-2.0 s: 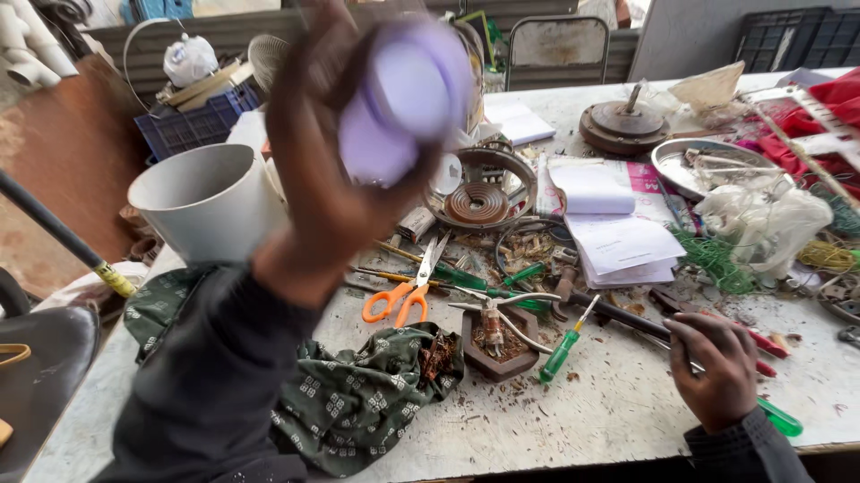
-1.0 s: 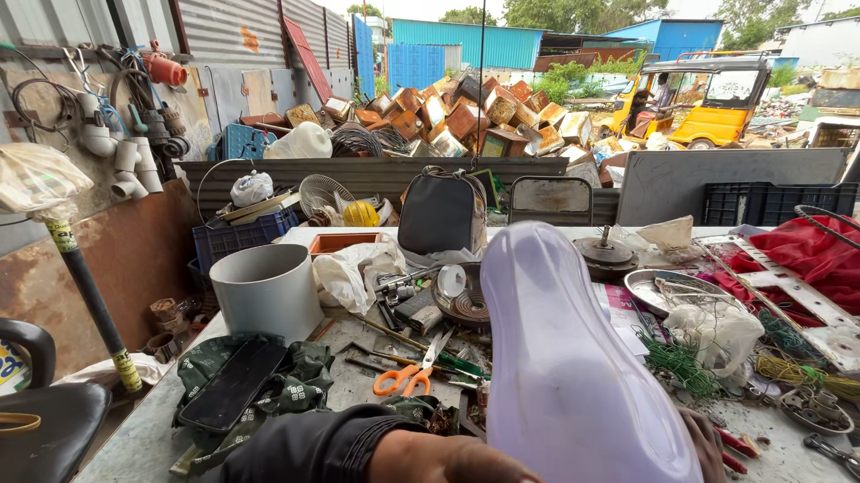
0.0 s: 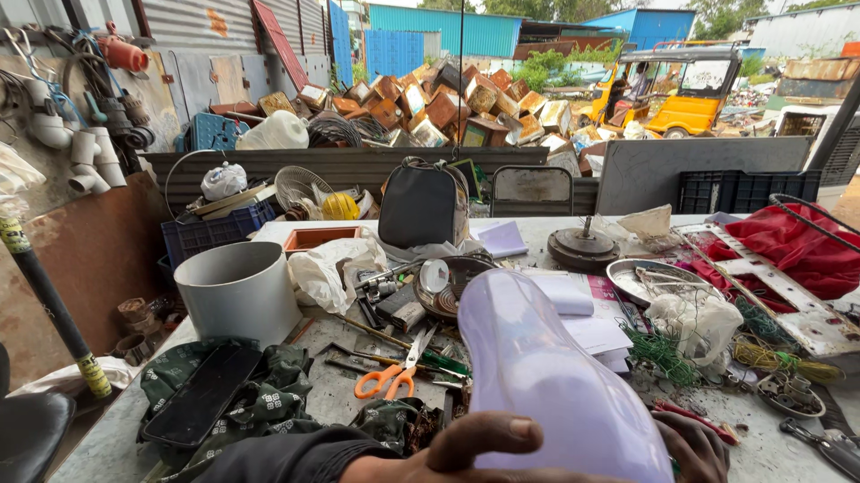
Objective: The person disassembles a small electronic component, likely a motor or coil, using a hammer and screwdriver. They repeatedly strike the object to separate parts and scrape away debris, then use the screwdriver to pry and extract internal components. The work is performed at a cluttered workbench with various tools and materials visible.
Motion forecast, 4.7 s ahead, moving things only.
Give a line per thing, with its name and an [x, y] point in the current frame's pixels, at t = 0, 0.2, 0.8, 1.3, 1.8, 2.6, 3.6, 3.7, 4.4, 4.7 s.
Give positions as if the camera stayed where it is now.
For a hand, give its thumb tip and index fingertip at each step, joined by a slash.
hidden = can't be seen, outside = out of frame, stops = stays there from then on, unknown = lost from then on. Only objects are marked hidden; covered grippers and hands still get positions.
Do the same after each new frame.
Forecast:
translucent purple plastic bottle: [558, 382] [504, 330] hidden hidden hidden hidden hidden hidden hidden [277, 239]
small copper-wound motor armature: [469, 392] [469, 392] [469, 392] [469, 392] [469, 392] [440, 381] [402, 390] [394, 389] [377, 365] [387, 351]
metal long-nose pliers: [475, 373] [475, 373] [475, 373] [475, 373] [475, 373] [457, 378] [460, 380] [468, 380] [467, 387] [516, 343]
left hand: outside [486, 441]/[508, 380] unknown
right hand: [649, 443]/[652, 420] [654, 452]/[653, 434] [652, 451]/[651, 440] [652, 451]/[651, 435] [653, 439]/[650, 427] [461, 419]/[453, 378] [467, 398]/[456, 359] [479, 377]/[473, 340] [481, 399]/[464, 369] [513, 345]/[509, 322]

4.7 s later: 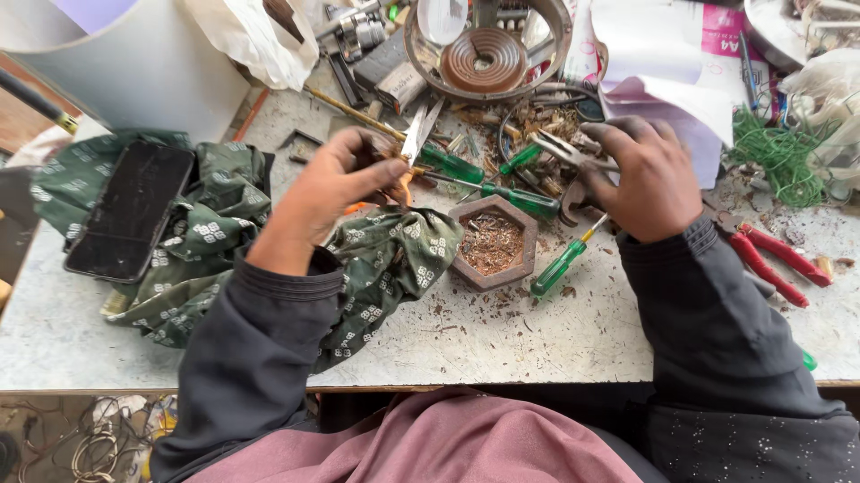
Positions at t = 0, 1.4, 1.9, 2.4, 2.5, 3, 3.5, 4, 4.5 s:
small copper-wound motor armature: [391, 172] [522, 180] [518, 184] [515, 183] [519, 180] [521, 185] [508, 180] [507, 184] [503, 190]
left hand: [398, 164]/[394, 148] [507, 204]/[507, 176] [505, 198]/[506, 178] [498, 195]/[501, 176] [503, 194]/[504, 176] [506, 198]/[510, 173] [492, 199]/[492, 172] [503, 210]/[497, 182] [511, 230]/[498, 170]
right hand: [580, 169]/[582, 134] [531, 208]/[529, 168] [525, 212]/[527, 167] [521, 203]/[518, 172] [525, 203]/[522, 168] [533, 193]/[525, 169] [530, 188]/[515, 168] [518, 196]/[514, 169] [519, 201]/[513, 178]

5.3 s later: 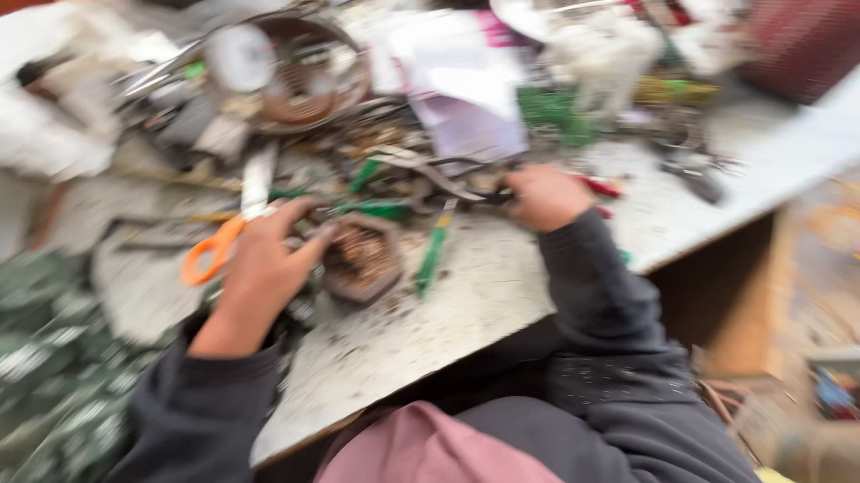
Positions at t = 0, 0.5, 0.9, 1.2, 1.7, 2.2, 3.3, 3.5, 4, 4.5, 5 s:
small copper-wound motor armature: [336, 231] [357, 220] [363, 225] [358, 228] [355, 236] [350, 237] [350, 235] [345, 236] [349, 232] [354, 231] [377, 232]
claw hammer with dark handle: [486, 196] [506, 183] [540, 141] [547, 138] [601, 105] [458, 246] [456, 191] [414, 231] [429, 214] [454, 184] [469, 183]
left hand: [333, 230]/[321, 200] [337, 221]/[325, 204] [339, 229]/[333, 215] [332, 236]/[333, 219] [328, 249]/[328, 226] [325, 242]/[324, 225] [324, 241]/[324, 227] [325, 243]/[327, 230] [321, 237]/[322, 216] [320, 237]/[323, 214] [336, 237]/[339, 211]
right hand: [504, 207]/[501, 182] [519, 195]/[522, 181] [557, 162]/[561, 136] [567, 152]/[567, 132] [610, 134]/[616, 111] [493, 278]/[489, 232] [486, 252]/[467, 200] [466, 259]/[446, 231] [475, 246]/[467, 234] [484, 242]/[469, 209] [474, 250]/[468, 212]

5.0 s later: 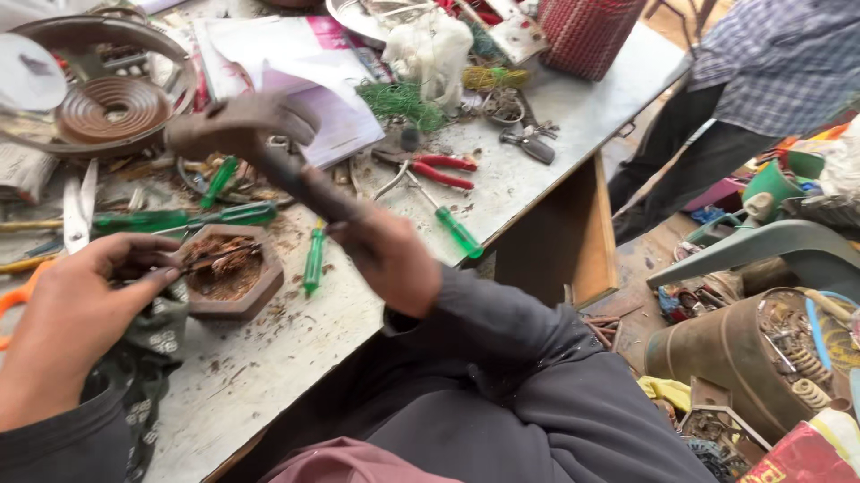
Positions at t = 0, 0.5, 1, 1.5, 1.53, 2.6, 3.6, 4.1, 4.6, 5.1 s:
small copper-wound motor armature: [224, 259] [220, 259] [181, 254] [152, 244] [154, 243] [168, 243] [137, 236] [111, 230] [157, 243] [150, 241]
claw hammer with dark handle: [298, 181] [298, 171] [314, 191] stops
left hand: [172, 276]/[169, 246] [186, 277]/[175, 246] [165, 267]/[141, 236] [130, 265]/[111, 228] [133, 264]/[110, 225] [153, 264]/[152, 245] [94, 245]/[92, 219] [98, 251]/[90, 223] [146, 264]/[142, 238] [138, 259]/[130, 236]
right hand: [327, 249]/[309, 212] [328, 196]/[305, 161] [338, 189]/[321, 172] [159, 275]/[143, 230] [158, 271]/[146, 231] [183, 246]/[166, 226] [180, 230]/[164, 211] [166, 287]/[149, 236] [171, 263]/[149, 234] [167, 264]/[140, 225]

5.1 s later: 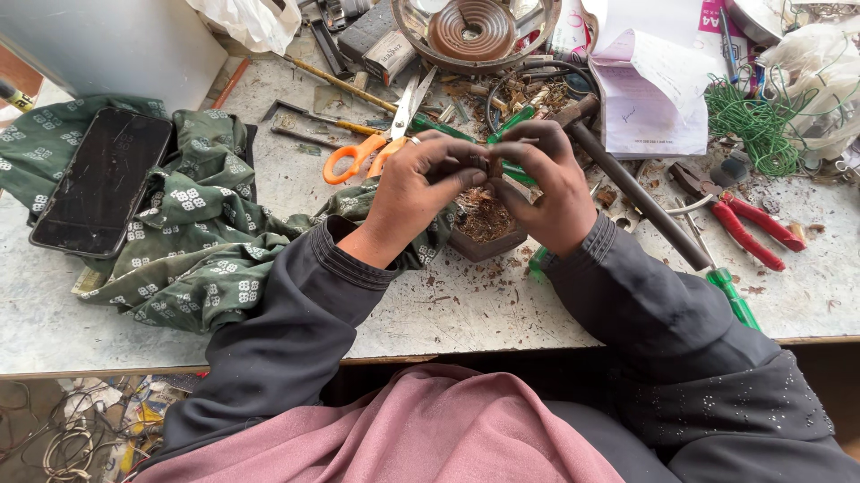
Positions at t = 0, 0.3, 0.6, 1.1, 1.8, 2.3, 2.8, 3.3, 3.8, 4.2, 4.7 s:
small copper-wound motor armature: [493, 166] [475, 159] [453, 145] [442, 136] [488, 171] [489, 168] [494, 167] [497, 163] [487, 168] [488, 174] [490, 165]
left hand: [479, 177]/[486, 156] [479, 167]/[464, 150] [464, 156]/[444, 146] [453, 142]/[434, 134] [494, 194]/[484, 147] [493, 194]/[483, 167] [490, 194]/[488, 172] [486, 179]/[488, 165] [490, 182]/[482, 165] [483, 187]/[485, 172] [483, 179]/[485, 163]
right hand: [488, 189]/[495, 150] [475, 206]/[497, 143] [469, 231]/[464, 209] [513, 181]/[514, 174] [490, 187]/[497, 155] [499, 183]/[504, 155] [505, 184]/[510, 173] [509, 175]/[508, 161] [495, 189]/[500, 156] [497, 198]/[505, 174] [503, 182]/[507, 166]

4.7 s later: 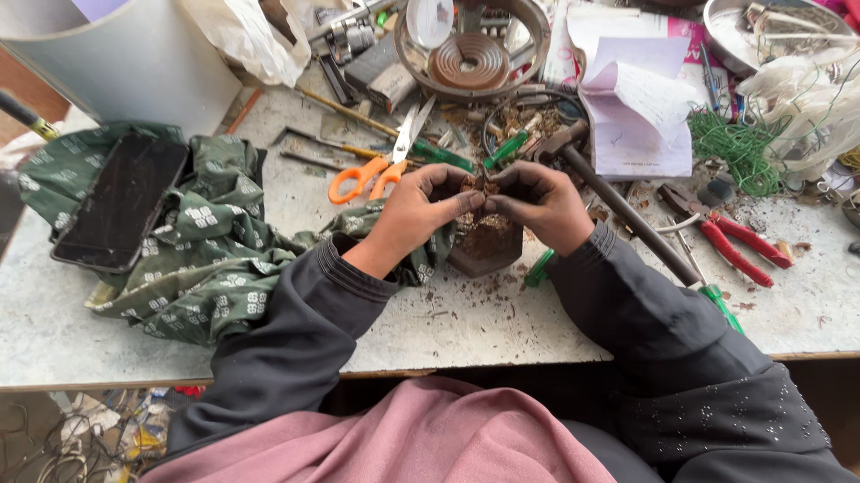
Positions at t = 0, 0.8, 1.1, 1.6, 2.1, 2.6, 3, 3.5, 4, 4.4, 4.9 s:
small copper-wound motor armature: [481, 186] [492, 211] [492, 202] [482, 214] [483, 212] [488, 206] [498, 197] [474, 214] [485, 212] [487, 206] [490, 199]
left hand: [475, 199]/[477, 185] [495, 224]/[492, 182] [468, 213]/[476, 175] [460, 210]/[467, 184] [453, 213]/[466, 186] [473, 220]/[478, 186] [483, 206]/[483, 181] [477, 210]/[476, 193] [462, 216]/[467, 198] [481, 219]/[485, 199] [491, 214]/[491, 184]
right hand: [493, 202]/[497, 188] [495, 237]/[499, 190] [497, 230]/[502, 180] [478, 236]/[482, 185] [480, 235]/[484, 193] [487, 233]/[489, 194] [495, 224]/[502, 185] [476, 235]/[478, 196] [497, 230]/[495, 199] [493, 229]/[489, 199] [496, 229]/[494, 189]

